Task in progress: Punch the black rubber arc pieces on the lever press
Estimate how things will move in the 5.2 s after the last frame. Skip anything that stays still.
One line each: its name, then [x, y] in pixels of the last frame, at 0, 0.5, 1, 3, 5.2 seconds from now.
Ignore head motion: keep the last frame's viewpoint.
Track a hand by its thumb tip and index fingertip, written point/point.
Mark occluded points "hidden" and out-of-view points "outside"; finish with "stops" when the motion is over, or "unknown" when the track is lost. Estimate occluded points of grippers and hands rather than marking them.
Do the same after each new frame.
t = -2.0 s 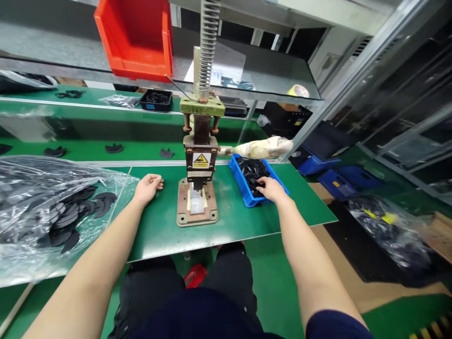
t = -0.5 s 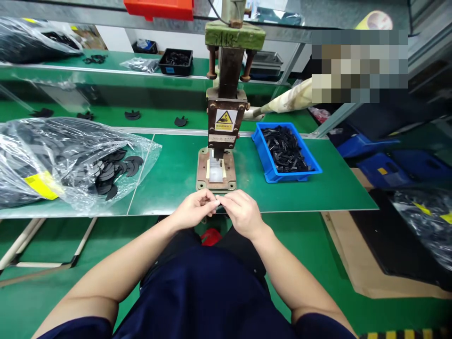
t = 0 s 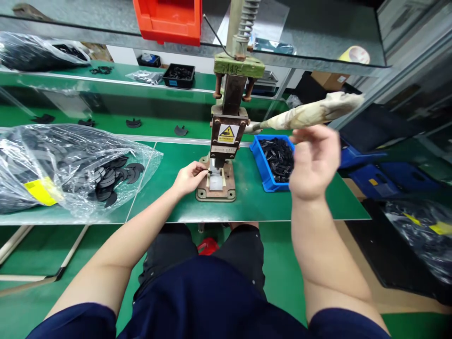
cloth-wrapped press lever: [311, 113] [276, 150] [257, 162] hidden [250, 158]
black rubber arc piece: hidden hidden hidden [185, 162] [214, 172]
left hand: [209, 172]/[207, 171] [213, 173]/[215, 174] [183, 168]/[184, 164] [195, 165]/[191, 169] [184, 170]/[178, 173]
right hand: [302, 147]/[302, 125] [276, 163]/[279, 172] [251, 194]/[255, 202] unknown

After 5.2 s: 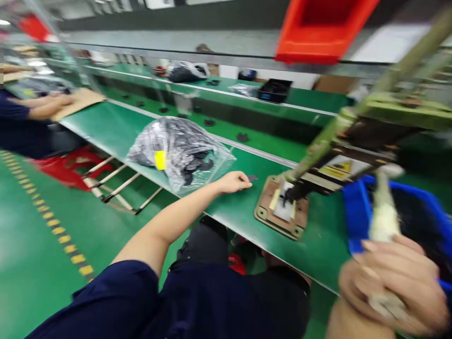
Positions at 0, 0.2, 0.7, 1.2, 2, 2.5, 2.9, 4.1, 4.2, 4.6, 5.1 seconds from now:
cloth-wrapped press lever: [384, 221] [401, 233] [404, 233] [396, 231] [392, 227] [390, 227] [387, 226] outside outside stops
small black plastic strip: [287, 197] [287, 197] [287, 197] hidden hidden hidden hidden hidden hidden [289, 236] [297, 249]
black rubber arc piece: [285, 199] [285, 199] [285, 199] [285, 199] [285, 199] [285, 199] [285, 199] [282, 201] [278, 204] [285, 236] [296, 248]
black rubber arc piece: [252, 178] [266, 188] [277, 192] [277, 194] [275, 195] [279, 197] [276, 196] [271, 197] [267, 201] [270, 226] [278, 240]
left hand: [256, 187]/[249, 186] [271, 192]/[264, 187] [284, 196]/[277, 196] [286, 198]/[275, 194] [285, 198]/[277, 194] [289, 202]/[280, 196] [287, 198]/[278, 194] [284, 197]/[271, 195] [280, 198]/[267, 197] [289, 231]/[272, 225] [302, 242]/[283, 237]
right hand: [378, 271]/[380, 272] [368, 268]/[367, 278] [372, 274]/[366, 280] [371, 274]/[365, 280] [369, 273]/[365, 280] stops

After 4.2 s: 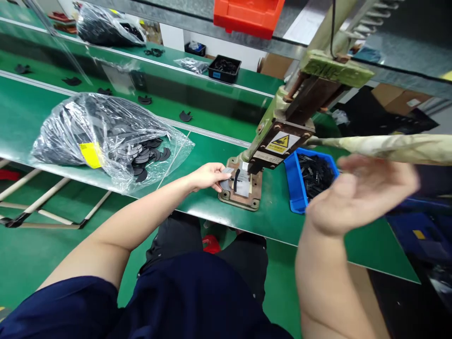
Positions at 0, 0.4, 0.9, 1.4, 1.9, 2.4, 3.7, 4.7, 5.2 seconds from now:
small black plastic strip: hidden [247, 207] [254, 215] [243, 209] hidden hidden hidden hidden hidden
black rubber arc piece: [235, 181] [242, 209] [252, 216] [243, 211] [243, 212] [226, 122] stops
black rubber arc piece: [226, 180] [230, 203] [238, 213] [232, 211] [235, 208] [225, 122] stops
small black plastic strip: hidden hidden hidden hidden hidden hidden [281, 209] [249, 220] [243, 185]
left hand: [236, 175]/[225, 176] [244, 205]/[230, 202] [254, 211]/[241, 210] [244, 211]/[233, 206] [244, 206]/[234, 204] [225, 125]/[222, 131] [246, 207]/[248, 196] [244, 224]/[249, 218] [236, 186]/[238, 184]
right hand: [344, 173]/[388, 156] [234, 209]/[237, 205] [243, 215]/[244, 213] [243, 220]/[242, 216] [249, 216]/[248, 209] [317, 192]/[317, 189] [283, 210]/[281, 205] [255, 223]/[250, 216] [293, 201]/[297, 188]

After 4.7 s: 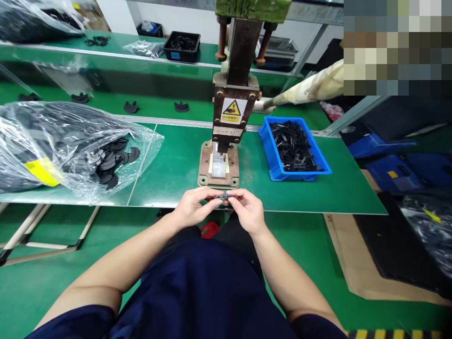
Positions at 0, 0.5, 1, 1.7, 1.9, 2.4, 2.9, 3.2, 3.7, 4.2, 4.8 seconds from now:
cloth-wrapped press lever: [325, 85] [325, 85] [300, 126] [266, 144] [265, 141] [268, 142] [270, 143] [270, 144] [272, 145] [266, 139] [266, 140]
small black plastic strip: [223, 197] [215, 165] [220, 157] stops
black rubber arc piece: hidden hidden hidden hidden [137, 149] [178, 151] [208, 157] [211, 156] [216, 155] stops
left hand: [220, 202]/[224, 195] [209, 168]/[212, 166] [213, 161]/[219, 159] [144, 153]/[135, 148] [143, 157]/[137, 149] [187, 157]/[174, 156] [210, 155]/[202, 154] [217, 155]/[210, 155] [222, 160]/[217, 155] [214, 160]/[213, 160] [134, 131]/[126, 113]
right hand: [230, 198]/[227, 193] [257, 168]/[261, 155] [296, 145]/[292, 148] [255, 182]/[258, 187] [255, 181]/[257, 187] [255, 184]/[258, 188] [255, 184]/[259, 188] [255, 184]/[258, 187] [256, 184]/[258, 187] [257, 181]/[259, 186] [256, 179]/[260, 185]

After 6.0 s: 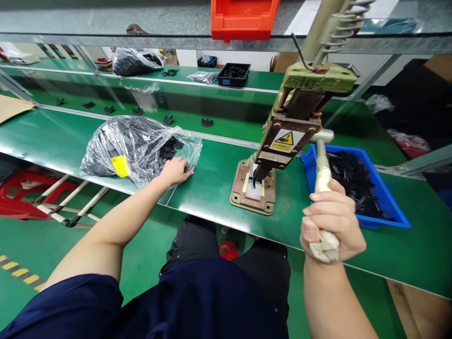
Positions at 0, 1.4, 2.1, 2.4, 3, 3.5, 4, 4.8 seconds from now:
cloth-wrapped press lever: [323, 179] [321, 182] [322, 181] [322, 180] [420, 131] [449, 133] stops
small black plastic strip: [256, 180] [256, 180] hidden hidden hidden [264, 214] [258, 216] hidden
black rubber arc piece: [254, 179] [254, 179] [254, 179] [254, 179] [253, 179] [255, 213] [251, 219] [238, 186]
black rubber arc piece: [189, 169] [245, 176] [248, 176] [247, 174] [242, 177] [239, 211] [241, 222] [237, 184]
left hand: [193, 173]/[187, 169] [249, 177]/[243, 176] [254, 177]/[242, 175] [251, 177]/[242, 175] [252, 177]/[245, 177] [256, 208]/[244, 206] [251, 205]/[241, 200] [241, 181]/[231, 187]
right hand: [301, 217]/[307, 223] [303, 221]/[306, 224] [307, 221]/[305, 225] [306, 221]/[304, 223] [347, 165]/[434, 121] [250, 212]/[251, 210] [255, 223]/[255, 219] [281, 217]/[281, 206]

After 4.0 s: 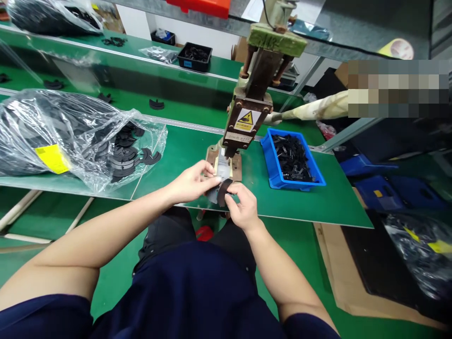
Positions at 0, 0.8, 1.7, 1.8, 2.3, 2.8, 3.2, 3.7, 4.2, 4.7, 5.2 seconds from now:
cloth-wrapped press lever: [339, 105] [339, 105] [339, 105] [339, 105] [339, 105] [339, 105] [339, 105] [339, 105] [333, 111] [276, 152] [276, 152]
black rubber arc piece: [223, 192] [210, 164] [201, 114] [201, 114] [201, 114] [201, 114] [201, 114] hidden hidden hidden hidden
black rubber arc piece: [215, 192] [208, 163] [200, 114] [200, 114] [200, 114] [200, 114] [200, 114] hidden hidden hidden hidden
small black plastic strip: hidden hidden hidden hidden hidden [260, 179] [230, 191] [224, 179] [226, 162] stops
left hand: [223, 181]/[213, 179] [211, 162]/[203, 169] [203, 154]/[199, 154] [204, 160]/[199, 160] [206, 167]/[202, 169] [210, 173]/[208, 169] [225, 197]/[230, 192] [216, 182]/[218, 181] [218, 164]/[223, 164] [209, 161]/[214, 159] [157, 162]/[151, 158]
right hand: [227, 197]/[226, 194] [247, 189]/[247, 181] [279, 171]/[283, 169] [279, 170]/[284, 168] [283, 159]/[287, 157] [262, 178]/[256, 177] [236, 190]/[228, 196] [241, 186]/[234, 190] [356, 95]/[335, 103] [265, 187]/[267, 194] [266, 188]/[267, 194]

